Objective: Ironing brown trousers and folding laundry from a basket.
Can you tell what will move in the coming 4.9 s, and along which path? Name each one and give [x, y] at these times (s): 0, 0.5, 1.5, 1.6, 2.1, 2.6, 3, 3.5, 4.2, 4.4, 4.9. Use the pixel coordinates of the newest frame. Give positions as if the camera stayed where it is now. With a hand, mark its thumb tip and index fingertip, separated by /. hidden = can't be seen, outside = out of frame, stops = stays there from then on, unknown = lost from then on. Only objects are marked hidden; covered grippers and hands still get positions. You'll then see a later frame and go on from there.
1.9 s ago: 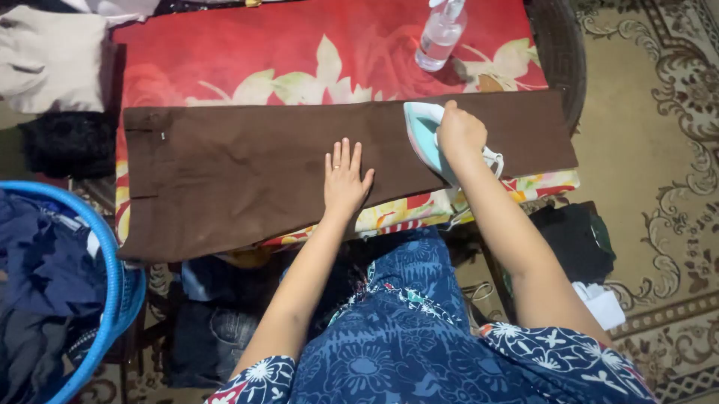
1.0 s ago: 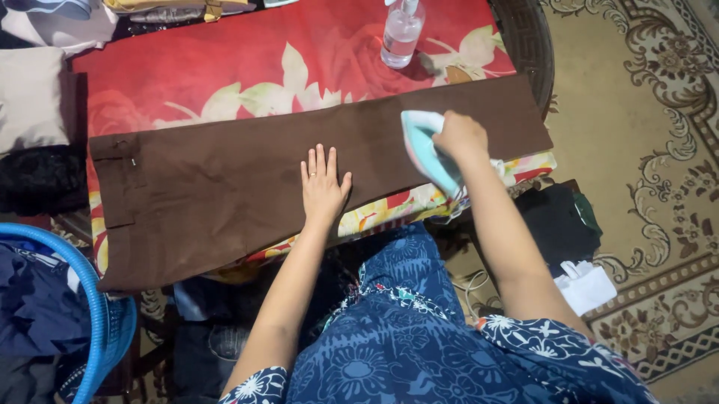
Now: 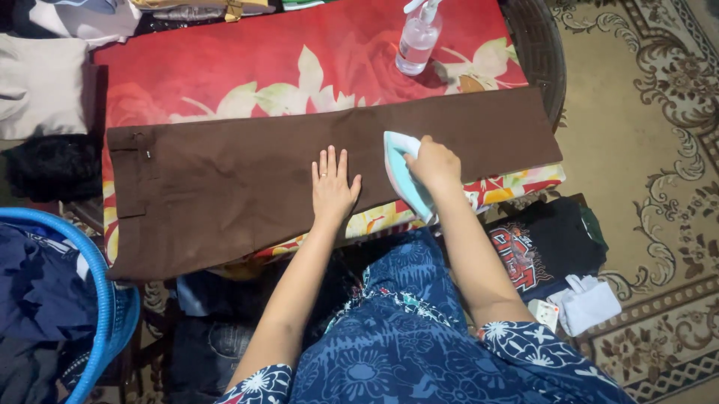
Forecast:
white and turquoise iron: [410, 174] [388, 133] [472, 143] [482, 137] [496, 126] [526, 132] [530, 117] [490, 148] [303, 200] [282, 178] [255, 178]
left hand: [358, 177]/[342, 150] [358, 175]/[341, 148] [414, 165]/[403, 135] [411, 167]/[401, 137] [411, 165]/[401, 134] [409, 164]/[400, 134] [408, 162]/[399, 131] [391, 171]/[378, 141] [240, 206]/[208, 192] [199, 169]/[184, 153] [192, 152]/[187, 138]
right hand: [405, 156]/[426, 147] [383, 114]/[402, 105] [471, 129]/[489, 120] [484, 121]/[504, 114] [501, 105]/[520, 96] [531, 115]/[553, 110] [543, 94]/[558, 93] [496, 132]/[508, 122] [307, 194]/[299, 183] [285, 168]/[282, 155] [263, 172]/[254, 157]

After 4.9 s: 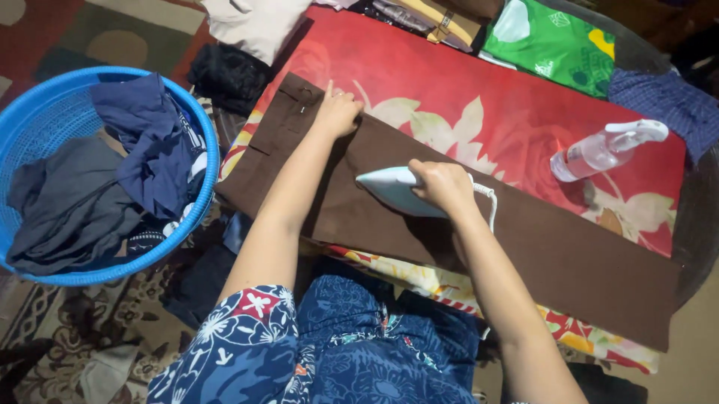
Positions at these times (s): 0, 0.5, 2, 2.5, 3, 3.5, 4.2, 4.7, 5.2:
white and turquoise iron: [404, 189] [378, 173] [335, 136] [324, 131] [330, 136] [356, 224] [302, 212] [386, 247] [447, 252]
right hand: [413, 188]/[418, 172] [386, 167]/[390, 156] [342, 126]/[344, 117] [332, 113]/[332, 113] [339, 119]/[338, 114] [359, 210]/[363, 197] [303, 194]/[303, 194] [391, 233]/[390, 229] [463, 244]/[466, 237]

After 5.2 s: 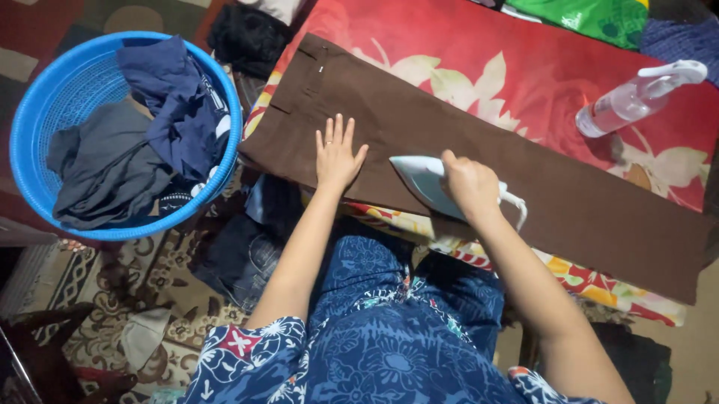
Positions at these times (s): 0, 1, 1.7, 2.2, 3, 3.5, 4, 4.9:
white and turquoise iron: [435, 183] [442, 203] [514, 145] [494, 192] [488, 158] [473, 217] [474, 146] [456, 190]
left hand: [366, 146]/[349, 117] [380, 145]/[362, 118] [446, 177]/[441, 143] [446, 176]/[440, 142] [444, 174]/[439, 140] [443, 175]/[439, 143] [435, 168]/[436, 140] [426, 158]/[426, 133]
right hand: [450, 174]/[452, 167] [454, 195]/[460, 188] [534, 135]/[541, 129] [501, 179]/[521, 172] [496, 128]/[505, 118] [480, 196]/[490, 179] [482, 119]/[493, 111] [460, 167]/[474, 151]

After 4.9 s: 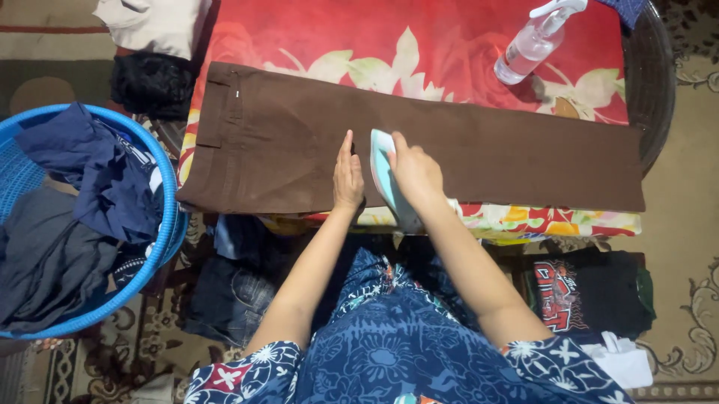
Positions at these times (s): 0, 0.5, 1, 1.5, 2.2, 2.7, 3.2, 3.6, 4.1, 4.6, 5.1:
white and turquoise iron: [392, 176] [410, 149] [497, 167] [512, 133] [567, 167] [626, 165] [641, 174] [615, 192] [573, 139] [576, 220] [641, 294]
left hand: [354, 155]/[348, 131] [369, 157]/[363, 135] [438, 177]/[430, 145] [439, 175]/[432, 143] [458, 180]/[450, 146] [458, 179]/[451, 145] [457, 176]/[450, 142] [456, 178]/[450, 144] [454, 175]/[449, 142] [462, 182]/[457, 146] [537, 181]/[557, 166]
right hand: [388, 154]/[397, 134] [396, 130]/[400, 113] [484, 152]/[492, 130] [500, 113]/[514, 97] [551, 151]/[569, 135] [627, 144]/[647, 137] [646, 155]/[665, 144] [588, 191]/[586, 157] [557, 129]/[560, 104] [551, 215]/[560, 184] [624, 300]/[657, 282]

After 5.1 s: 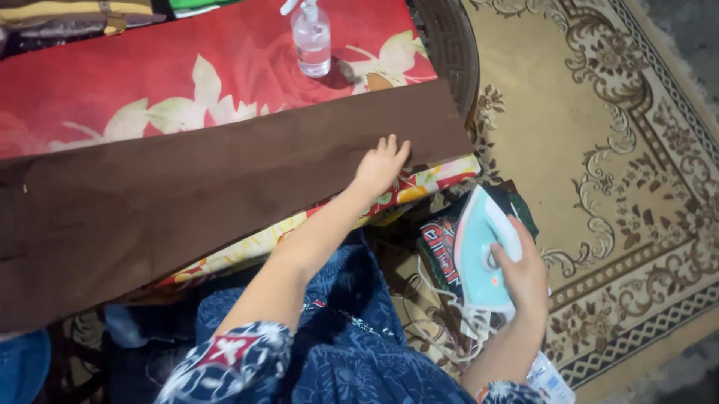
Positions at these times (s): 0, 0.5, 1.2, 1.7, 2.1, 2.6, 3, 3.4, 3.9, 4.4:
white and turquoise iron: [485, 251] [473, 256] [413, 265] [408, 264] [391, 127] [339, 179] stops
brown trousers: [213, 193] [221, 180] [187, 211] [186, 207] [186, 216] [191, 208] [180, 221] [213, 233] [206, 240] [203, 239]
left hand: [394, 162]/[404, 141] [339, 97]/[341, 75] [108, 281]/[103, 285] [86, 292]/[56, 301] [72, 303]/[59, 311] [74, 301]/[62, 308] [67, 287]/[57, 302] [104, 279]/[94, 290] [87, 272]/[86, 291] [82, 274]/[83, 292]
right hand: [492, 249]/[511, 220] [486, 246]/[499, 216] [438, 234]/[443, 202] [433, 232]/[437, 199] [393, 140]/[388, 108] [330, 191]/[326, 178] [286, 181]/[301, 177] [324, 201]/[338, 192] [283, 185]/[292, 172] [301, 185]/[310, 167]

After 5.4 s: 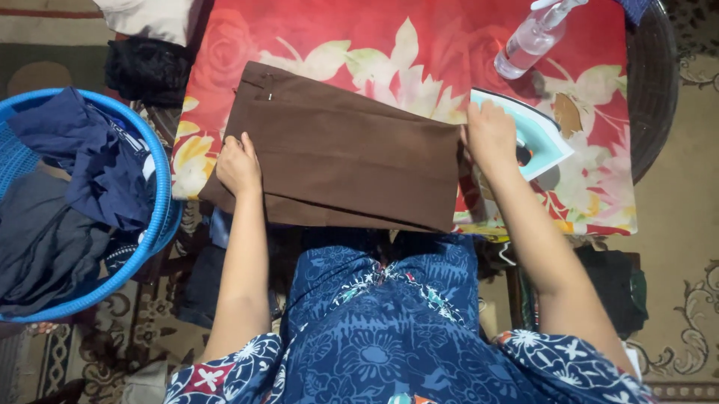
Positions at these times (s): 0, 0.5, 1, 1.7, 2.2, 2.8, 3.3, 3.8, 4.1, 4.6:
white and turquoise iron: [524, 137] [520, 120] [298, 159] [245, 120] [296, 192] [255, 166] [380, 156] [372, 120] [387, 145] [406, 196]
left hand: [245, 133]/[239, 147] [250, 142]/[239, 154] [249, 148]/[241, 160] [248, 152]/[244, 165] [250, 150]/[245, 163] [220, 151]/[220, 150] [309, 143]/[286, 117] stops
right hand: [467, 127]/[473, 122] [495, 137]/[509, 129] [318, 157]/[321, 136] [256, 109]/[271, 95] [315, 179]/[332, 165] [269, 164]/[282, 151] [406, 152]/[402, 144] [389, 110]/[388, 100] [402, 135]/[403, 118] [414, 208]/[418, 191]

